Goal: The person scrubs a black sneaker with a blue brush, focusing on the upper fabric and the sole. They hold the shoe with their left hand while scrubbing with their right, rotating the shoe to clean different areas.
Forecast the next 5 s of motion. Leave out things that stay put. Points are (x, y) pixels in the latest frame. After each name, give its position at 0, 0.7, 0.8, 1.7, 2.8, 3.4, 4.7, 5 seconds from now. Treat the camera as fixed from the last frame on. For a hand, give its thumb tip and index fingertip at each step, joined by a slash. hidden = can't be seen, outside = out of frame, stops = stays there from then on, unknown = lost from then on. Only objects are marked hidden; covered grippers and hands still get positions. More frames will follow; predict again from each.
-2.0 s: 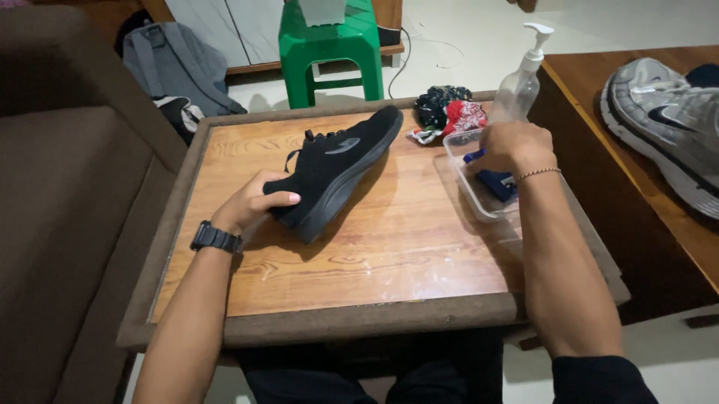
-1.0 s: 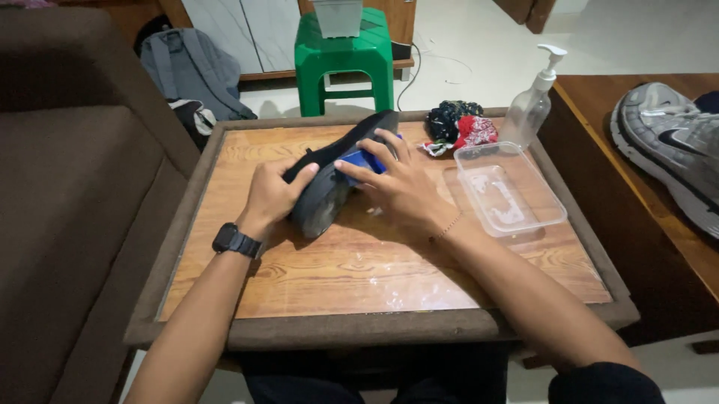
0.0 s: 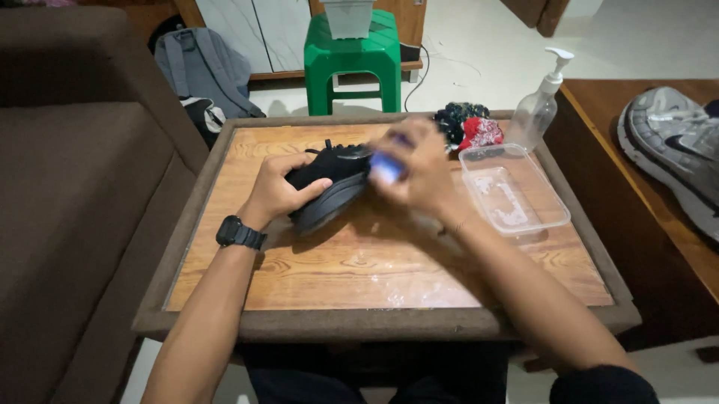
blue scrub brush: (391, 162) (393, 151) (368, 180) (400, 160) (426, 137) (425, 140) (430, 141) (499, 136)
left hand: (332, 181)/(315, 176) (333, 188)/(320, 158) (334, 188)/(324, 147) (331, 186)/(325, 155) (327, 191)/(320, 162) (325, 184)/(322, 159) (321, 182)/(316, 158) (319, 180)/(314, 156)
right hand: (366, 177)/(368, 150) (368, 161)/(372, 136) (345, 197)/(343, 164) (376, 186)/(395, 142) (409, 150)/(418, 119) (408, 149)/(408, 121) (424, 164)/(419, 115) (477, 141)/(511, 120)

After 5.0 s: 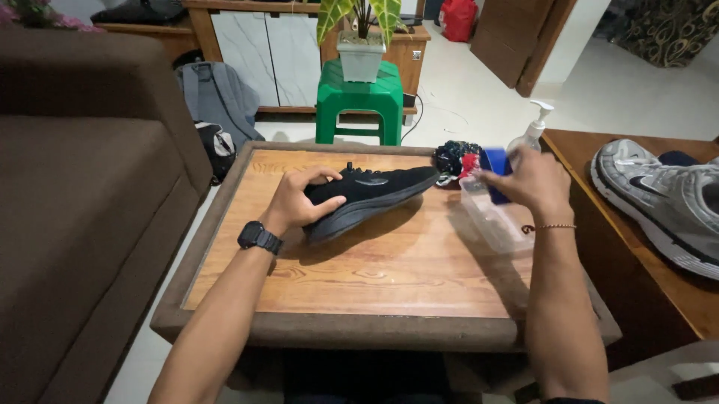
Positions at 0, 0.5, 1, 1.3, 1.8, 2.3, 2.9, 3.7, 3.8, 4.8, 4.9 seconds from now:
blue scrub brush: (498, 174) (496, 197) (446, 168) (447, 170) (451, 172) (449, 176) (501, 177) (465, 165) (443, 172) (449, 179) (452, 176)
right hand: (479, 177)/(508, 162) (481, 205)/(489, 181) (440, 181)/(433, 161) (441, 182)/(437, 160) (448, 182)/(446, 161) (447, 187)/(444, 166) (492, 185)/(498, 158) (464, 169)/(459, 150) (437, 184)/(431, 166) (449, 188)/(445, 169) (450, 188)/(445, 169)

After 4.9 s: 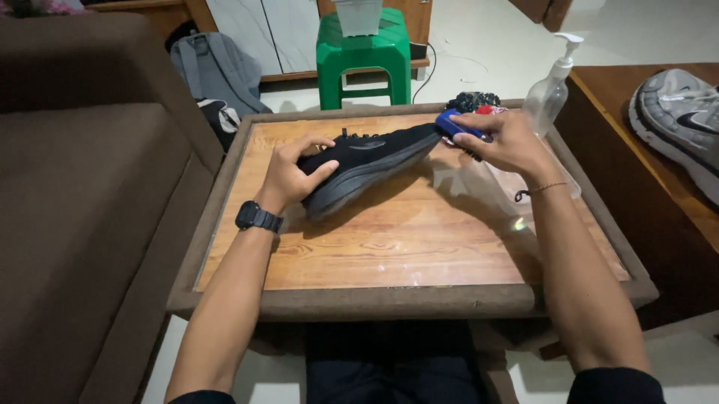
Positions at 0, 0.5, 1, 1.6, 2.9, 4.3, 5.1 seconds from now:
blue scrub brush: (461, 129) (458, 134) (462, 130) (463, 128) (452, 145) (446, 130) (423, 125)
right hand: (458, 142)/(453, 121) (458, 144)/(453, 122) (458, 144)/(454, 122) (457, 141)/(455, 120) (450, 153)/(444, 126) (444, 143)/(421, 124) (411, 144)/(400, 118)

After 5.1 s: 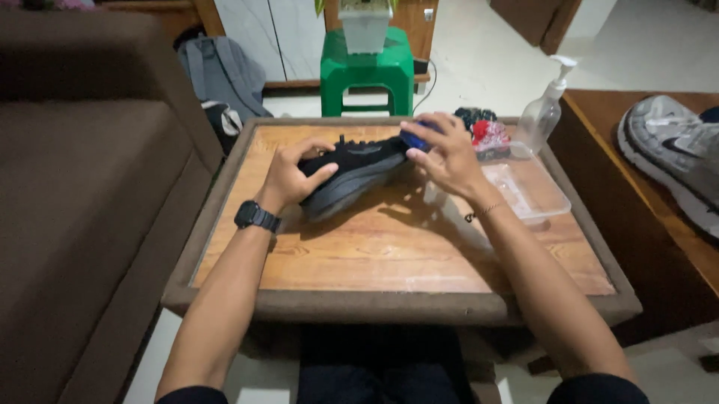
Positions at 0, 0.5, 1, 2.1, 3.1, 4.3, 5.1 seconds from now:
black sneaker: (361, 168) (359, 166) (362, 163) (356, 165) (365, 161) (346, 174) (346, 166)
blue scrub brush: (421, 136) (428, 135) (436, 142) (428, 132) (490, 133) (372, 168) (374, 190)
left hand: (336, 168)/(335, 149) (336, 165)/(336, 146) (336, 166)/(336, 149) (334, 165)/(333, 146) (339, 179)/(346, 146) (344, 178)/(347, 177) (329, 169)/(317, 188)
right hand: (410, 153)/(400, 129) (410, 156)/(413, 117) (417, 159)/(413, 123) (432, 152)/(422, 113) (477, 149)/(504, 126) (377, 182)/(356, 157) (378, 209)/(368, 191)

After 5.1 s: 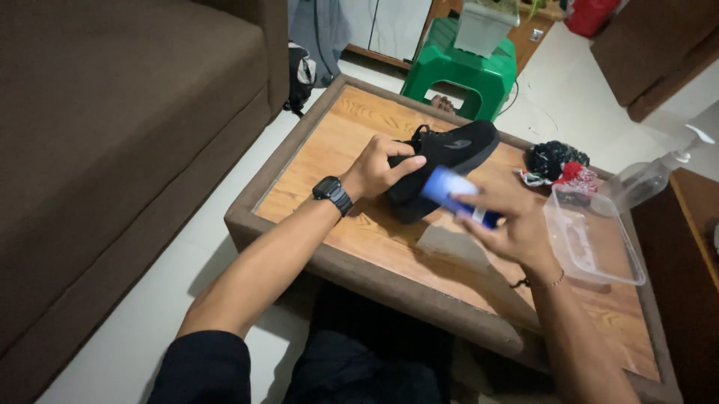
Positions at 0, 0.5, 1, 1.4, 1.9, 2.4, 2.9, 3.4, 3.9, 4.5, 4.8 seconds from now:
black sneaker: (440, 163) (443, 164) (443, 162) (439, 167) (439, 166) (443, 163) (443, 163) (445, 165) (442, 168) (434, 180) (436, 179)
blue scrub brush: (461, 198) (445, 215) (456, 203) (482, 168) (496, 169) (484, 175) (631, 180) (586, 244) (496, 164) (513, 165) (499, 159)
left hand: (424, 159)/(401, 173) (424, 158)/(405, 172) (422, 157)/(405, 169) (425, 157)/(409, 167) (424, 164)/(406, 170) (425, 162)/(407, 167) (419, 165)/(409, 165) (419, 167)/(412, 164) (423, 180)/(420, 173) (405, 187)/(398, 184) (407, 187)/(394, 184)
right hand: (457, 217)/(454, 197) (438, 235)/(435, 215) (454, 223)/(451, 206) (477, 190)/(478, 168) (487, 189)/(488, 168) (478, 191)/(479, 171) (627, 196)/(657, 152) (584, 250)/(585, 224) (496, 186)/(485, 156) (508, 183)/(504, 154) (496, 182)/(492, 158)

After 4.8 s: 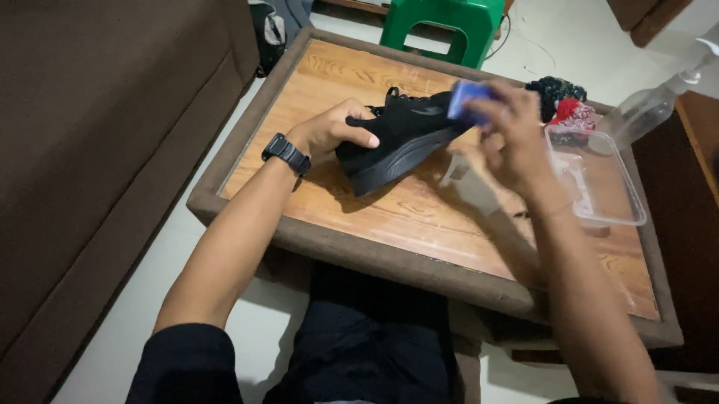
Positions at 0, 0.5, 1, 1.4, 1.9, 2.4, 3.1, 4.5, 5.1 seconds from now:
blue scrub brush: (474, 103) (412, 157) (433, 137) (426, 134) (449, 112) (481, 89) (442, 126) (499, 116) (509, 105)
left hand: (375, 148)/(362, 146) (379, 150)/(364, 147) (377, 143)/(359, 150) (381, 124)/(358, 150) (373, 119)/(362, 139) (373, 154)/(353, 144) (378, 142)/(358, 136) (367, 129)/(347, 126) (368, 127)/(365, 109)
right hand: (473, 130)/(466, 103) (421, 173)/(403, 153) (376, 215)/(342, 180) (401, 164)/(396, 125) (421, 131)/(428, 94) (458, 97)/(464, 64) (416, 144)/(417, 109) (490, 120)/(482, 101) (521, 91)/(500, 87)

